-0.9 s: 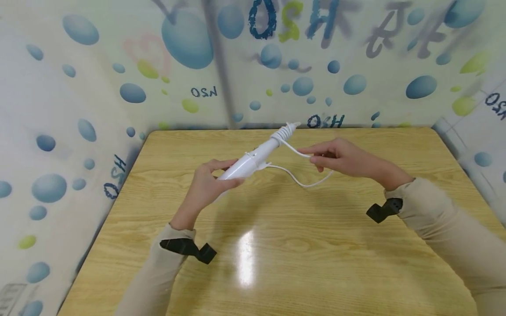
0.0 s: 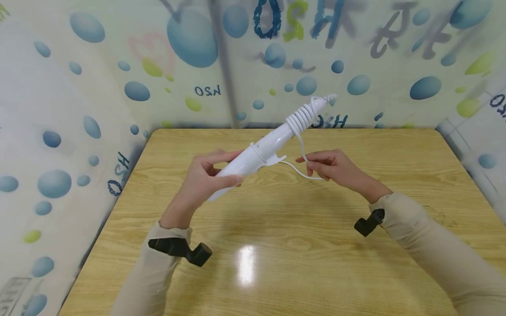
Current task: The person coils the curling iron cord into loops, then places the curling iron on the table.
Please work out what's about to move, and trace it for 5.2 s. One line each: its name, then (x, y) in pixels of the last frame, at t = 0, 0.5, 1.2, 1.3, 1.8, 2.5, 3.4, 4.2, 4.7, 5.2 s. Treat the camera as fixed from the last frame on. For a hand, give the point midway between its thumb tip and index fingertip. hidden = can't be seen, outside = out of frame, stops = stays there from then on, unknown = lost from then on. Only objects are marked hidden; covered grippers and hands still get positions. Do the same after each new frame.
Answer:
white curling iron with cord: (265, 149) (276, 177) (273, 202) (271, 201) (266, 182) (250, 155) (263, 149) (280, 177) (283, 202) (279, 212)
left hand: (239, 165) (245, 185) (244, 203) (245, 201) (246, 187) (232, 165) (240, 162) (251, 186) (253, 205) (255, 212)

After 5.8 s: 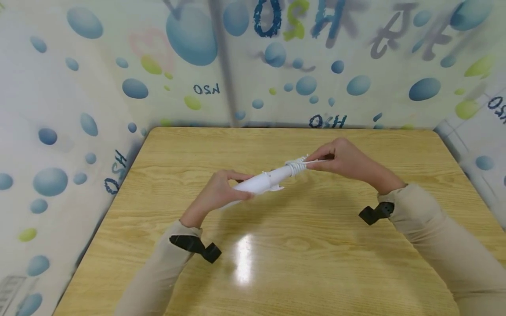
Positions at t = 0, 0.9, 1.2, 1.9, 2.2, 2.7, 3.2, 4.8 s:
white curling iron with cord: (266, 181) (262, 148) (263, 145) (279, 171) (285, 190) (283, 207) (275, 200) (254, 147)
left hand: (250, 187) (240, 161) (240, 161) (249, 182) (252, 195) (252, 207) (252, 202) (234, 161)
right hand: (303, 165) (298, 159) (299, 160) (298, 157) (294, 156) (299, 160) (302, 165) (289, 171)

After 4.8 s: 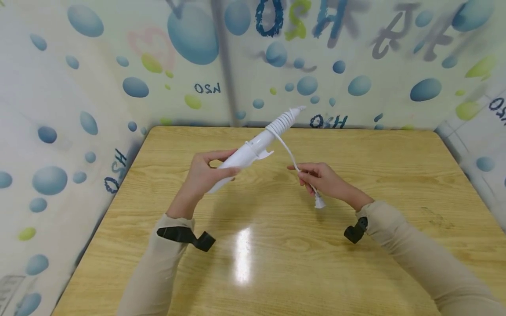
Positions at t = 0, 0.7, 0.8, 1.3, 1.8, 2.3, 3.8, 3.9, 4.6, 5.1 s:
white curling iron with cord: (255, 147) (277, 171) (279, 176) (281, 200) (277, 208) (270, 190) (281, 179) (282, 182) (281, 216) (286, 205)
left hand: (235, 161) (250, 182) (250, 185) (250, 201) (250, 209) (251, 195) (250, 187) (249, 190) (250, 215) (262, 205)

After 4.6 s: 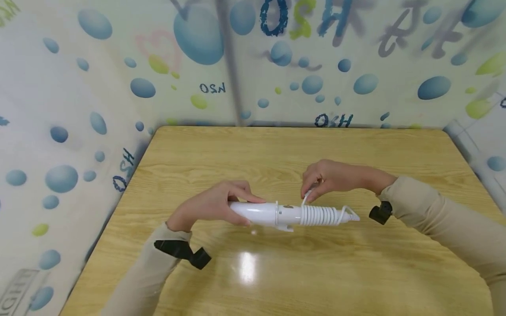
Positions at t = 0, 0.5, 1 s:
white curling iron with cord: (285, 215) (290, 204) hidden
left hand: (254, 214) (267, 204) unknown

